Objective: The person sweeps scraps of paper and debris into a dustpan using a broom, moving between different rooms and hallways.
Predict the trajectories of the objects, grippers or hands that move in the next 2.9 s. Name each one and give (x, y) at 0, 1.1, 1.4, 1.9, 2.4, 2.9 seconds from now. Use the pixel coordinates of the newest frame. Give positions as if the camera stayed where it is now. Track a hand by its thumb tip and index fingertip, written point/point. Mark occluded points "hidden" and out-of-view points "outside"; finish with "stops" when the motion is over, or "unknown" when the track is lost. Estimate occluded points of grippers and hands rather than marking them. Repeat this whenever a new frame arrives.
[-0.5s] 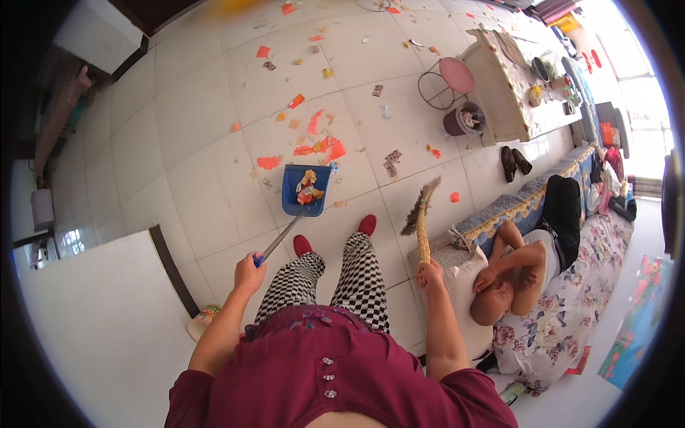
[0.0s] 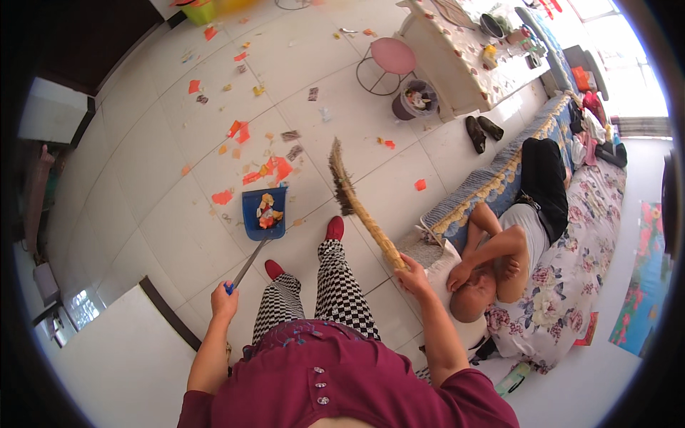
straw hand broom: (354, 203) (440, 159) (437, 161) (461, 133) (469, 149) (440, 166)
blue long-handled dustpan: (264, 217) (285, 204) stops
left hand: (237, 290)/(230, 283) (233, 282)/(229, 276) (230, 283)/(225, 277) (223, 289)/(218, 282) stops
right hand: (398, 271)/(401, 254) (440, 200)/(443, 190) (467, 216)/(464, 201) (475, 168)/(472, 161) (480, 192)/(481, 182) (473, 224)/(470, 208)

